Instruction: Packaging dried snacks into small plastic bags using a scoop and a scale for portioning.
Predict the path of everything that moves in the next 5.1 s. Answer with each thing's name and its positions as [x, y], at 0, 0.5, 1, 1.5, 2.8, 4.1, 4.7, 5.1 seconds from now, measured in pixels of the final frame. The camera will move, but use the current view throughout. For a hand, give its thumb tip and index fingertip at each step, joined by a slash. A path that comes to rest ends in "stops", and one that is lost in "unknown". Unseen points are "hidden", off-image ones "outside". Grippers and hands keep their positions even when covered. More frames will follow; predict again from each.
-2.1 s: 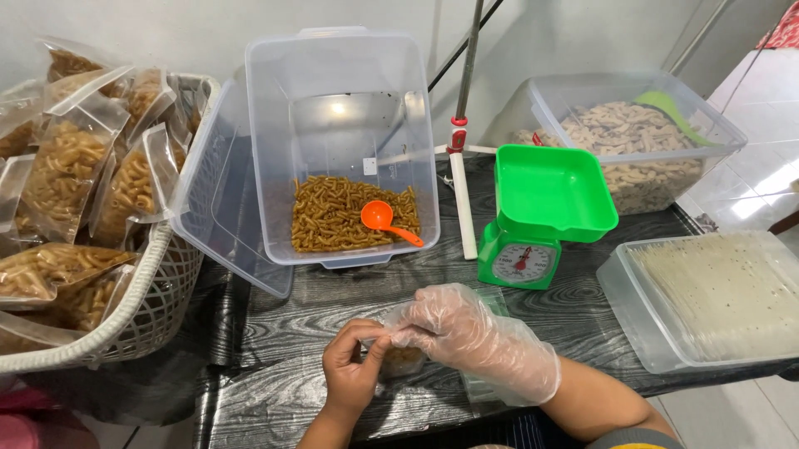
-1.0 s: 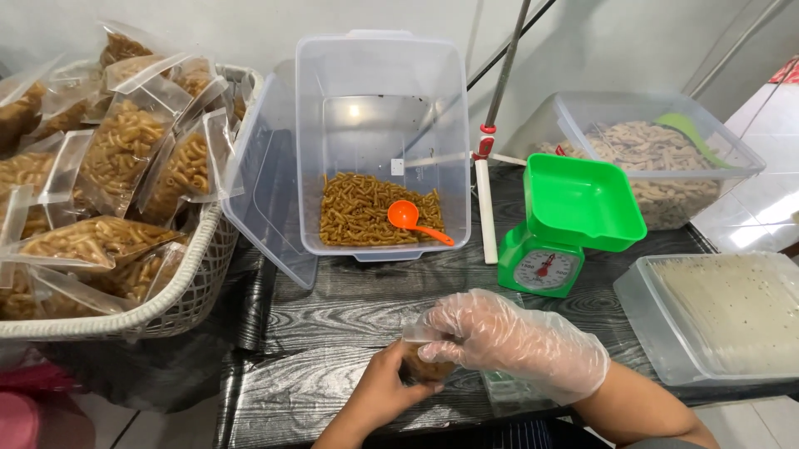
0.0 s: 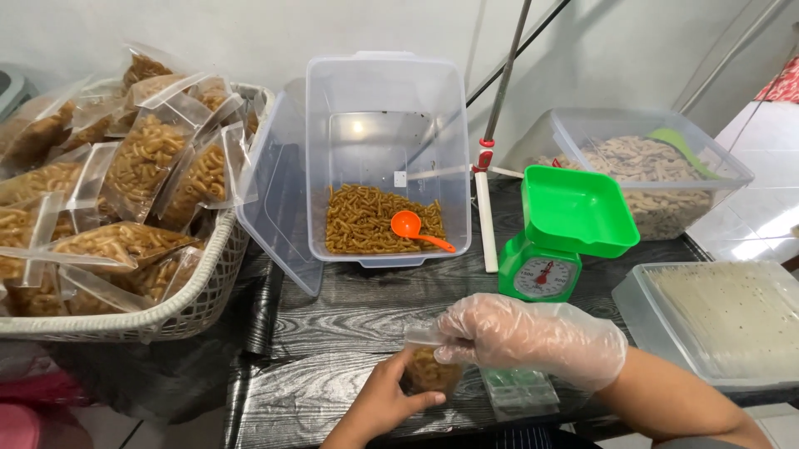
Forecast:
clear zip bag filled with brown snacks: [431, 364] [413, 316] [134, 151] [172, 184] stops
empty clear zip bag: [516, 374] [516, 374] [516, 374] [516, 374] [516, 374] [519, 329] [438, 341] [464, 346]
left hand: [444, 397]/[434, 351] [387, 396]/[384, 362] [333, 375]/[332, 354] [329, 377]/[328, 356] [402, 387]/[401, 364] [450, 422]/[437, 357] [487, 366]/[470, 329] [488, 366]/[462, 316]
right hand: [440, 357]/[461, 348] [411, 303]/[419, 304] [145, 110]/[156, 125] [154, 153]/[213, 101] [504, 416]/[496, 370] [550, 351]/[537, 340] [481, 358]/[487, 357] [482, 354]/[499, 355]

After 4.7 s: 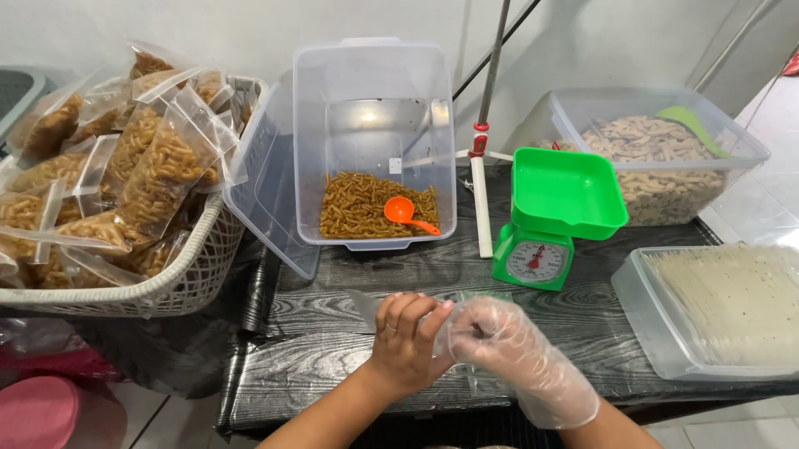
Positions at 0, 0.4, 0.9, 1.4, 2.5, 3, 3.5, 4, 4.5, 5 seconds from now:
empty clear zip bag: [418, 319] [444, 324] [448, 304] [433, 307] [434, 315] [434, 314] [432, 306] [433, 308] [434, 309] [432, 318]
left hand: [464, 343]/[445, 306] [469, 345]/[441, 294] [437, 306]/[434, 267] [433, 316]/[449, 277] [437, 326]/[443, 290] [412, 311]/[419, 290] [418, 335]/[386, 270] [396, 328]/[378, 288] [387, 325]/[381, 304] [384, 313]/[385, 305]
right hand: [460, 336]/[465, 335] [459, 331]/[474, 332] [481, 310]/[486, 306] [479, 328]/[449, 314] [453, 338]/[441, 313] [456, 337]/[445, 311] [465, 326]/[455, 302] [461, 327]/[450, 305] [461, 328]/[449, 306] [462, 338]/[449, 313]

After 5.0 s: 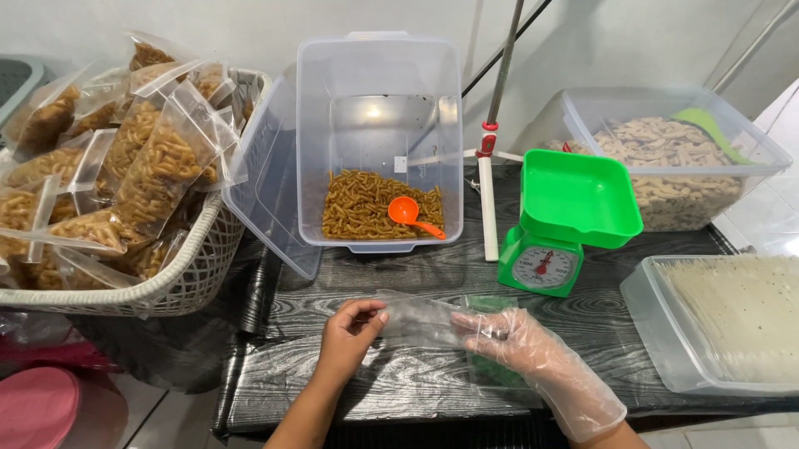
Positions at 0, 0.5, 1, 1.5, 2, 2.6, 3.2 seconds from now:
left hand: [384, 315]/[385, 307] [383, 310]/[385, 314] [378, 310]/[376, 319] [382, 305]/[388, 310] [373, 304]/[376, 317] [392, 329]/[385, 324] [384, 330]/[376, 339]

